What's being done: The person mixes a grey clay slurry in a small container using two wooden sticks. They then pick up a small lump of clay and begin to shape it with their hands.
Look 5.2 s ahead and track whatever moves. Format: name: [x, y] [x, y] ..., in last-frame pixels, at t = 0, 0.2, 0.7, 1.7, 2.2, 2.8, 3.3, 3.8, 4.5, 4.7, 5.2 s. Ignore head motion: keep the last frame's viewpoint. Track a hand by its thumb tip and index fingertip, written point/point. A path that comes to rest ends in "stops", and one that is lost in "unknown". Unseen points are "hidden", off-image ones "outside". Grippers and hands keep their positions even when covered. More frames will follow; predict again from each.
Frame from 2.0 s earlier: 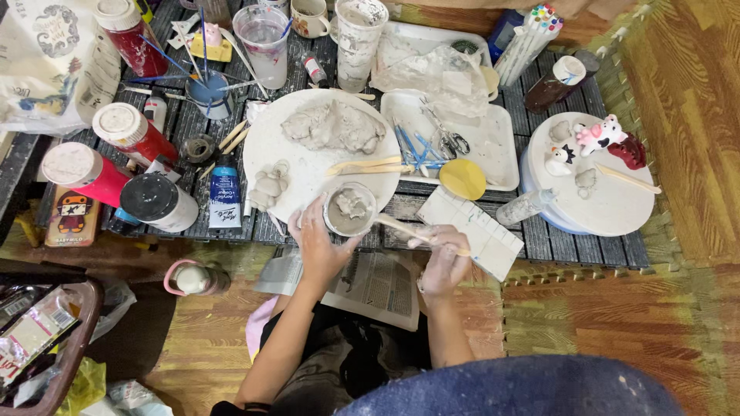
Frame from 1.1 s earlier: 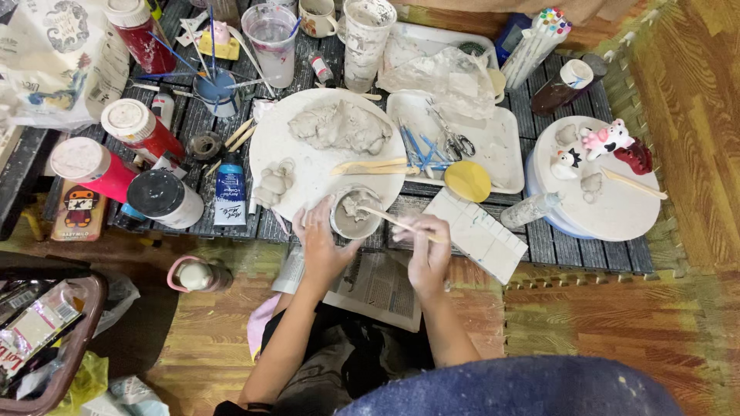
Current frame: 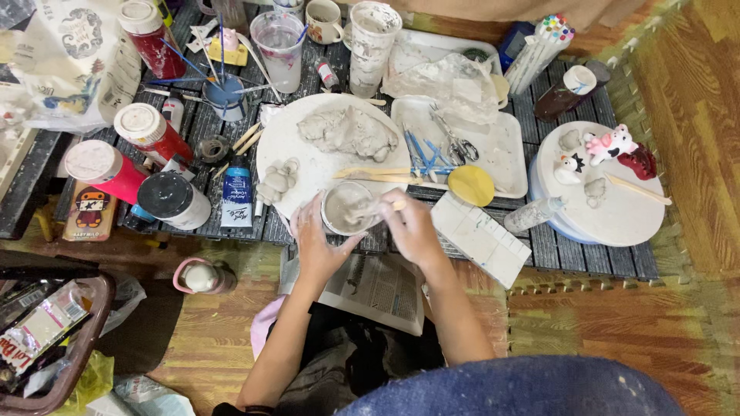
wooden stirring stick: [379, 209] [371, 210] [377, 216] [382, 223] [377, 217] [382, 209] [401, 190] stops
small round container of grey clay slurry: [348, 208] [348, 207] [349, 205] [352, 209] [352, 210] [350, 208] [344, 204] [359, 210] stops
small clear spray bottle: [533, 215] [533, 215] [533, 215] [533, 215] [533, 215] [533, 215] [533, 215] [543, 206] [397, 217] [391, 216] [390, 214]
left hand: [364, 236]/[320, 192] [364, 235]/[318, 192] [364, 232]/[318, 192] [365, 236]/[321, 195] [362, 238]/[324, 194] [362, 237]/[322, 194] [361, 232]/[315, 192] [381, 231]/[323, 205] [383, 237]/[336, 200] stops
right hand: [383, 202]/[382, 203] [375, 206]/[371, 207] [387, 209]/[389, 209] [395, 215]/[391, 217] [384, 212]/[384, 213] [386, 202]/[384, 203] [395, 208]/[395, 190] [523, 205]/[563, 193] [402, 235]/[378, 195] [398, 234]/[376, 196] [398, 229]/[366, 203]

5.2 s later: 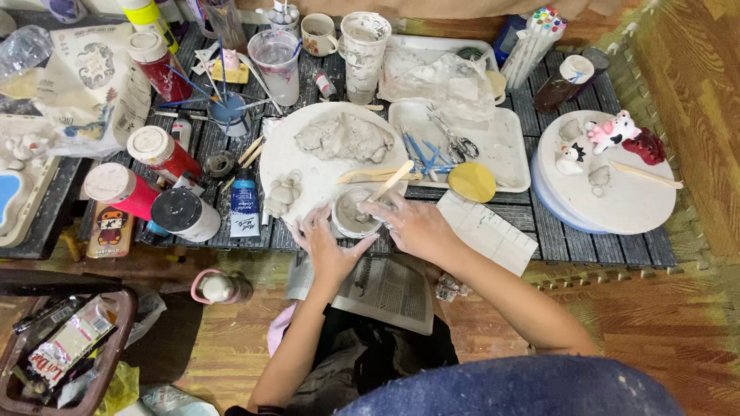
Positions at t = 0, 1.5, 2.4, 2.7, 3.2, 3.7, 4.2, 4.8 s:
wooden stirring stick: [387, 186] [387, 186] [387, 186] [369, 192] [368, 218] [368, 209] [365, 204] [372, 205]
small clear spray bottle: [383, 213] [378, 214] [523, 202] stops
right hand: [394, 227]/[360, 203] [388, 227]/[359, 208] [495, 197]/[533, 192] [385, 182]/[384, 178] [389, 209]/[387, 212] [387, 196]/[386, 209] [384, 192]/[381, 205] [386, 195]/[382, 202]

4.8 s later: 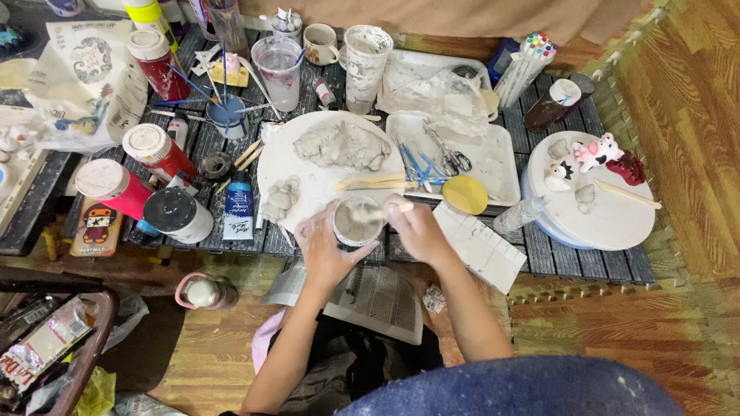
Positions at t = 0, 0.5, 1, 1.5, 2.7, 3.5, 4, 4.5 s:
wooden stirring stick: [385, 211] [384, 208] [382, 203] [385, 208] [406, 217] [394, 222] stops
right hand: [390, 203]/[385, 210] [392, 201]/[386, 211] [389, 200]/[382, 207] [389, 201]/[384, 208] [426, 222]/[417, 219] [417, 231]/[413, 223] [415, 233]/[413, 223] [414, 231]/[419, 223]

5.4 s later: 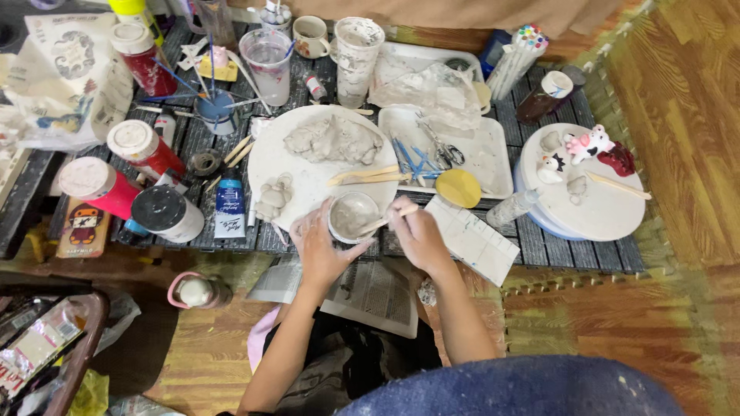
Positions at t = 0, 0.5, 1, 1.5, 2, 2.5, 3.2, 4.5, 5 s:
wooden stirring stick: [390, 218] [383, 215] [378, 207] [388, 210] [380, 204] [378, 210] [381, 207] [372, 212] [386, 215]
right hand: [390, 211]/[390, 214] [386, 209]/[386, 212] [384, 206]/[382, 206] [389, 200]/[386, 202] [385, 199]/[383, 195] [380, 201]/[377, 202] [382, 203]/[379, 200] [380, 206]/[384, 207] [388, 206]/[390, 209]

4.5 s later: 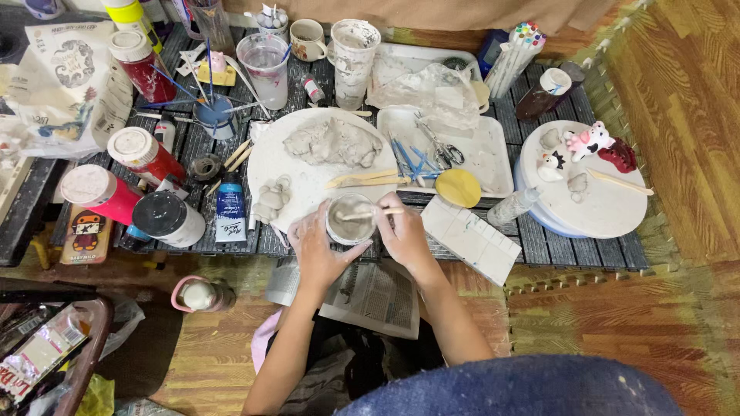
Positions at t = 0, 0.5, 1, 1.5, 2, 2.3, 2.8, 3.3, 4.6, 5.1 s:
wooden stirring stick: [372, 214] [386, 217] [375, 219] [376, 213] [375, 214] [372, 212] [371, 214] [378, 205] [382, 214] [390, 205]
right hand: [380, 207]/[384, 209] [388, 208]/[390, 211] [373, 213]/[373, 211] [380, 215]/[380, 210] [380, 218]/[377, 217] [380, 209]/[379, 210] [372, 210]/[379, 207] [382, 195]/[385, 201] [382, 204]/[378, 216] [403, 199]/[395, 206]

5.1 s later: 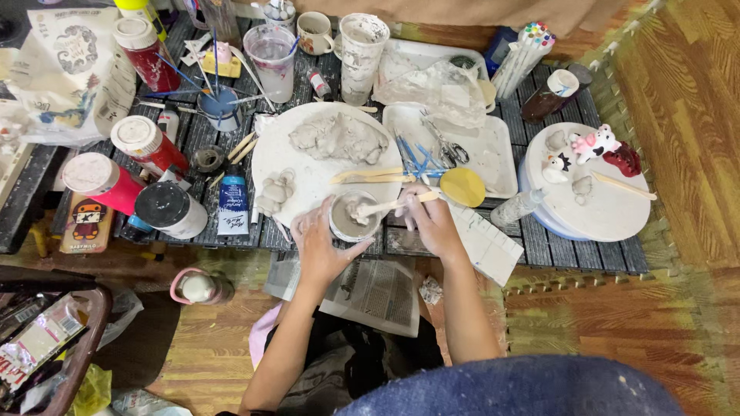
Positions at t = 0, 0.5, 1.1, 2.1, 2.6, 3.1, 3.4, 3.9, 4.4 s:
wooden stirring stick: [397, 203] [414, 210] [381, 208] [378, 206] [383, 199] stops
small white clay figurine with black marks: [556, 166] [556, 166] [556, 166] [556, 166] [556, 166] [571, 162] [606, 154] [390, 245] [388, 247]
left hand: [371, 243]/[331, 196] [370, 246]/[333, 196] [369, 245]/[332, 196] [369, 245]/[331, 197] [368, 237]/[319, 196] [363, 248]/[311, 204] [351, 258]/[328, 236] [392, 251]/[392, 248] [374, 234]/[384, 236]
right hand: [410, 197]/[402, 204] [432, 206]/[423, 210] [389, 206]/[385, 206] [386, 201]/[384, 201] [409, 219]/[413, 198] [549, 160]/[569, 148] [588, 148]/[591, 154] [395, 237]/[396, 238] [380, 234]/[379, 234]

